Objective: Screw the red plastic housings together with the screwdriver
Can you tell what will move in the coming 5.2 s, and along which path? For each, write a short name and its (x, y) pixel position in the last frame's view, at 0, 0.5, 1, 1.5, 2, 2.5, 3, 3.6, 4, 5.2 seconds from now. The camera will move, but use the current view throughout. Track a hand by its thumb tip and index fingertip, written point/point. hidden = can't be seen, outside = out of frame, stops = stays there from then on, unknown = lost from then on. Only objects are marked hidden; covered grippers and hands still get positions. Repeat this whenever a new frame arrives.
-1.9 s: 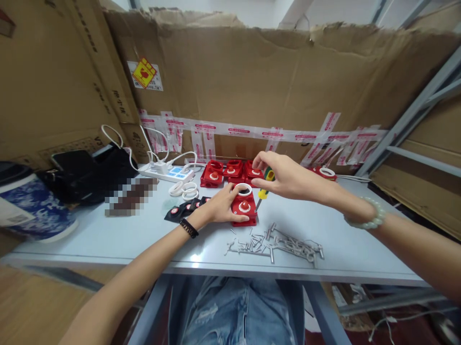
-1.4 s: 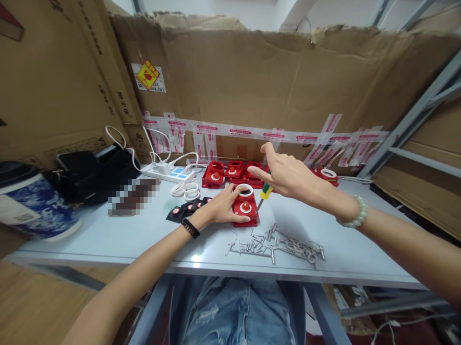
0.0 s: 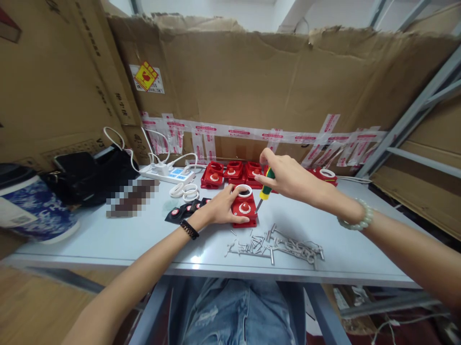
green and yellow screwdriver: (266, 193) (265, 191) (274, 199) (280, 192) (278, 190) (263, 185) (266, 187) stops
white plastic ring: (244, 191) (244, 191) (244, 191) (243, 189) (240, 192) (233, 197) (237, 198) stops
left hand: (247, 221)/(249, 191) (247, 221)/(249, 191) (247, 220)/(248, 184) (268, 237)/(259, 231) (239, 209)/(253, 191) (242, 220)/(247, 193) (247, 218)/(247, 195) stops
right hand: (259, 177)/(261, 168) (264, 179)/(259, 166) (267, 175)/(259, 169) (275, 167)/(267, 158) (274, 165)/(267, 156) (262, 163)/(257, 156) (266, 167)/(261, 159) (270, 167)/(264, 159) (255, 170)/(268, 170) (262, 177)/(268, 177)

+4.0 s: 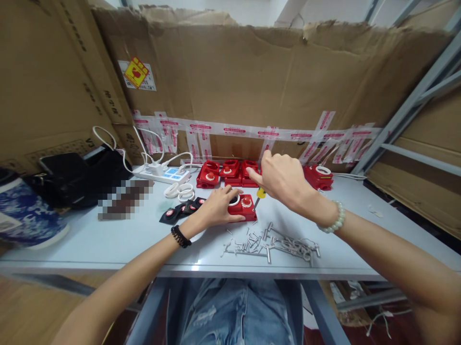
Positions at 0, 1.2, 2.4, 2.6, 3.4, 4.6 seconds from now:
right hand: (249, 168)/(263, 168) (257, 175)/(263, 176) (252, 175)/(269, 176) (256, 176)/(257, 177) (255, 176)/(255, 174) (254, 179)/(261, 178)

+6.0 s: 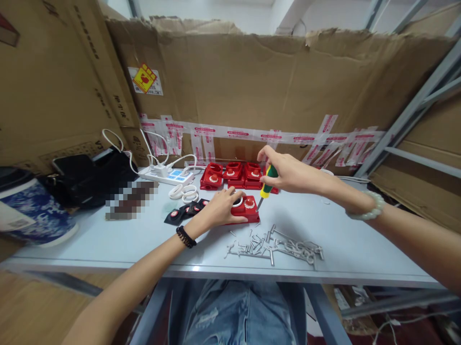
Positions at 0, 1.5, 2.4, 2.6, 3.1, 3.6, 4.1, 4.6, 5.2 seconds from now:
green and yellow screwdriver: (267, 189) (288, 233) (291, 211) (299, 212) (304, 217) (306, 220) (295, 237) (290, 241) (289, 233)
red housing cover: (244, 203) (244, 203) (252, 175) (257, 176) (261, 178) (262, 181) (253, 191) (262, 183) (246, 157)
white plastic ring: (238, 200) (237, 199) (243, 170) (248, 169) (250, 172) (250, 177) (241, 190) (249, 185) (223, 158)
black square insert: hidden hidden (234, 202) (233, 203) (181, 195) (188, 204) stops
left hand: (247, 219)/(245, 198) (248, 219)/(245, 197) (233, 195)/(227, 171) (238, 211)/(241, 200) (191, 200)/(189, 191) (182, 200)/(175, 194) (247, 201)/(249, 181) (257, 187)/(249, 182) (233, 140)/(234, 155)
right hand: (266, 178)/(261, 165) (262, 215)/(263, 214) (264, 173)/(276, 188) (272, 172)/(283, 188) (274, 177)/(287, 191) (273, 181)/(287, 195) (264, 187)/(273, 201) (270, 179)/(280, 197) (260, 188)/(268, 199)

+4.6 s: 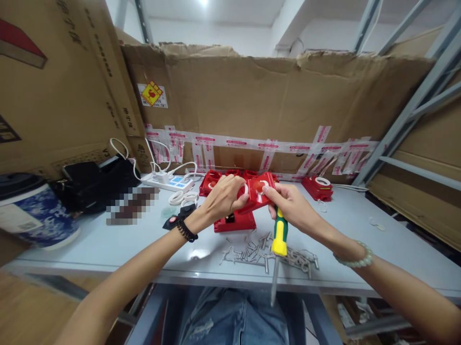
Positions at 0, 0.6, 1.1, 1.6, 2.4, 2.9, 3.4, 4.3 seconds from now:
green and yellow screwdriver: (279, 246) (276, 238) (274, 229) (275, 232) (277, 236) hidden hidden (293, 230)
red housing cover: (255, 191) (239, 167) (250, 170) (243, 166) (252, 178) (244, 199) (248, 199) (254, 183)
white plastic ring: (243, 193) (218, 167) (230, 163) (226, 167) (234, 180) (228, 198) (231, 196) (185, 189)
left hand: (250, 194)/(244, 190) (227, 152)/(229, 164) (239, 172)/(232, 150) (223, 149)/(233, 169) (241, 182)/(234, 171) (226, 181)/(241, 195) (237, 204)/(231, 187) (190, 191)/(186, 184)
right hand: (262, 187)/(271, 204) (250, 195)/(258, 205) (259, 179)/(261, 188) (253, 193)/(258, 202) (257, 192)/(263, 202) (260, 220)/(270, 229) (256, 220)/(265, 230) (267, 194)/(277, 200)

